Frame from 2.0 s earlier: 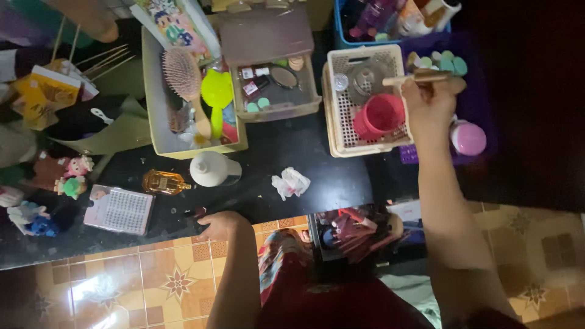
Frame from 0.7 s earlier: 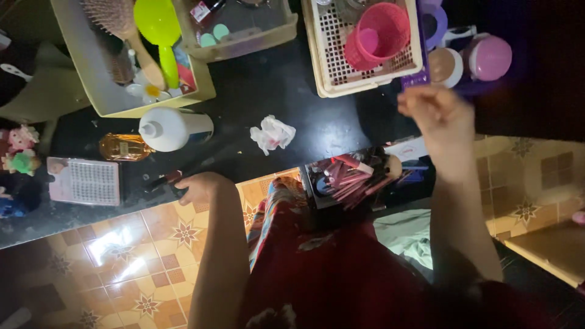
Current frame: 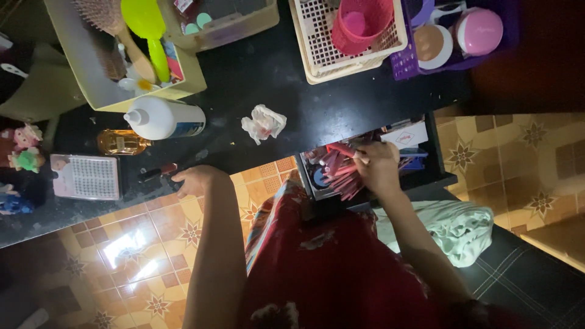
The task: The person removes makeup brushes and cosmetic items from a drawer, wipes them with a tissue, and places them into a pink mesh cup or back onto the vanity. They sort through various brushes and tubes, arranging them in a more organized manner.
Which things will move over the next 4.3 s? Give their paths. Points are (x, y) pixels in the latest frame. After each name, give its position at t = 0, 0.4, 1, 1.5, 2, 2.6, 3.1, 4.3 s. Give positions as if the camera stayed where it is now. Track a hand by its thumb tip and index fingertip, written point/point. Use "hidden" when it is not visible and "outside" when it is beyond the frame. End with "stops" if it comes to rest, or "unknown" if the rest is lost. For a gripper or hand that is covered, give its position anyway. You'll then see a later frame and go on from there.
red lip tint with pale pink cap: (347, 152) (342, 151) (330, 167) (299, 214) (284, 213) (258, 227) (290, 205) (323, 174)
black vanity drawer: (373, 168) (373, 168) (373, 168) (373, 168) (373, 168) (373, 168) (363, 159) (377, 175)
left hand: (179, 179)/(184, 185) (174, 180)/(183, 188) (208, 182)/(217, 186) (305, 199)/(300, 187) (299, 212)/(298, 197) (288, 229)/(279, 206) (305, 206)/(303, 195) (320, 166)/(326, 161)
right hand: (354, 155)/(358, 147) (344, 154)/(348, 147) (334, 165)/(330, 153) (299, 203)/(302, 185) (308, 167)/(307, 162) (318, 171)/(314, 176) (339, 176)/(339, 172) (393, 203)/(395, 198)

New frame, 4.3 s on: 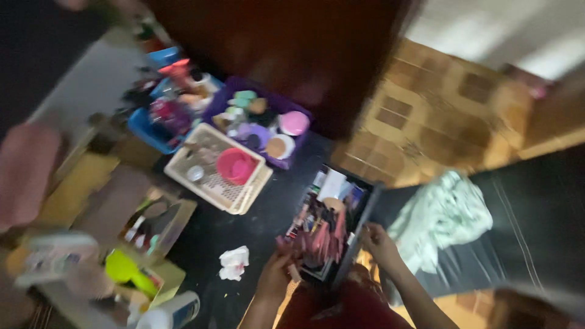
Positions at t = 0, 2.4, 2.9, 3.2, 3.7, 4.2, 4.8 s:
red lip tint with pale pink cap: (288, 259) outside outside outside outside outside outside
left hand: (291, 254)/(294, 247) outside outside outside outside outside outside

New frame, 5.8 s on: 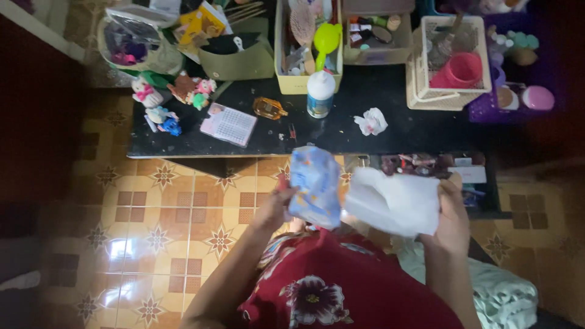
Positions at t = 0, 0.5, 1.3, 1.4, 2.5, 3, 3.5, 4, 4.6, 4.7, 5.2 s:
red lip tint with pale pink cap: (283, 194) (207, 135) (393, 182) (399, 186) (409, 206) (394, 153) (396, 179) (444, 192) (453, 99) (461, 64) (488, 17)
blue wet wipes pack: (315, 186) (222, 102) (217, 99) stops
white wet wipe: (393, 201) (356, 234) (403, 154) (415, 157) (423, 166) (396, 162) (417, 207) (454, 181) (475, 189) (472, 184) (456, 202)
left hand: (301, 185)/(302, 183) (221, 130)/(211, 120) (393, 193)/(398, 178) (394, 196)/(399, 179) (409, 206)/(417, 202) (386, 165)/(402, 166) (392, 186)/(391, 184) (430, 201)/(430, 205) (450, 113)/(445, 104) (457, 75)/(447, 67) (482, 17)/outside
right hand: (416, 218)/(432, 182) (367, 238)/(359, 226) (413, 157)/(404, 146) (428, 154)/(421, 144) (437, 160)/(439, 157) (396, 168)/(396, 145) (424, 190)/(418, 179) (461, 187)/(455, 171) (492, 173)/(475, 175) (479, 177)/(479, 174) (468, 205)/(457, 195)

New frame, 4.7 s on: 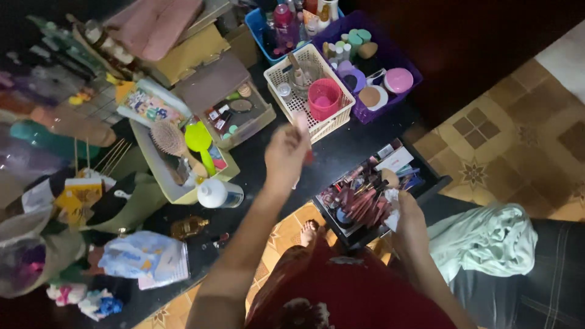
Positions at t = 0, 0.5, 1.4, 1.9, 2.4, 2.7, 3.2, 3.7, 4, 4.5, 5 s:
red lip tint with pale pink cap: (304, 135) (310, 63) (306, 72) (304, 78) stops
white wet wipe: (392, 209) (392, 230) (394, 223) (350, 200) (370, 209) (380, 181) (405, 175) (375, 187) (381, 187) (364, 177) (379, 187)
mauve lip gloss with silver cap: hidden hidden hidden (355, 184) (363, 178) (372, 183) (375, 206) (370, 176) (375, 180) (361, 176) (366, 143)
left hand: (310, 140)/(300, 134) (309, 57)/(307, 41) (321, 72)/(322, 54) (345, 180)/(349, 172) (365, 199)/(361, 198) (367, 208)/(364, 203) (374, 216)/(367, 224) (373, 185)/(368, 175) (379, 188)/(374, 182) (367, 176)/(364, 171) (354, 133)/(357, 133)
right hand: (392, 201)/(393, 194) (401, 227)/(390, 220) (396, 218)/(395, 215) (347, 208)/(355, 197) (366, 198)/(371, 197) (383, 178)/(388, 175) (401, 166)/(380, 177) (371, 185)/(364, 196) (377, 189)/(367, 199) (369, 178)/(363, 181) (382, 153)/(375, 184)

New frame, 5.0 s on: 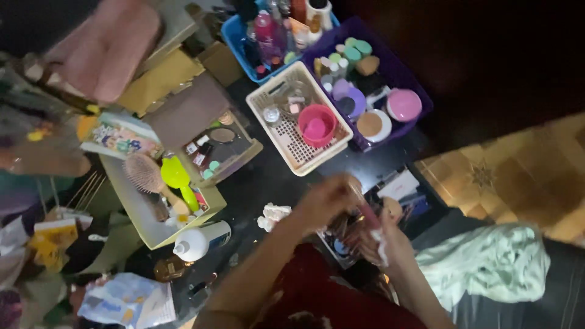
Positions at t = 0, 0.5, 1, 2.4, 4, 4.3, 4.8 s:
white wet wipe: (380, 247) (417, 218) (425, 206) (401, 208) hidden hidden (438, 211)
mauve lip gloss with silver cap: (365, 207) (296, 86) (303, 90) stops
left hand: (352, 188)/(355, 187) (292, 89)/(292, 79) (299, 138)/(297, 128) (338, 230)/(338, 228) unknown
right hand: (384, 204)/(376, 242) (414, 190)/(415, 219) (422, 188)/(425, 189) (398, 197)/(394, 196) unknown

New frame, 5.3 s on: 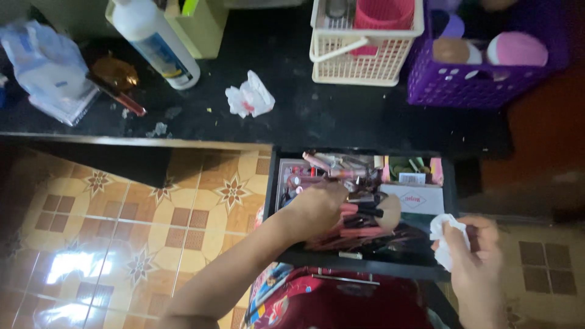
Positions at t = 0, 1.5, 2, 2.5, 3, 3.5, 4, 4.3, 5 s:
white wet wipe: (448, 239) (423, 174) outside (478, 10) (426, 177) (427, 176) (424, 175) (426, 174) (368, 127)
fan brush with pink handle: (367, 212) (379, 167) outside outside stops
left hand: (333, 211)/(340, 202) (390, 171)/(387, 168) (325, 121)/(321, 103) (316, 110)/(311, 93) (357, 179)/(354, 179) (347, 198)/(350, 198) (350, 200)/(349, 199) (360, 207)/(356, 201) (377, 163)/(369, 155)
right hand: (449, 225)/(458, 222) (398, 162)/(403, 172) outside outside (411, 160)/(410, 151) (414, 158)/(418, 151) (412, 159)/(415, 152) (418, 153)/(421, 151) (361, 116)/(350, 129)

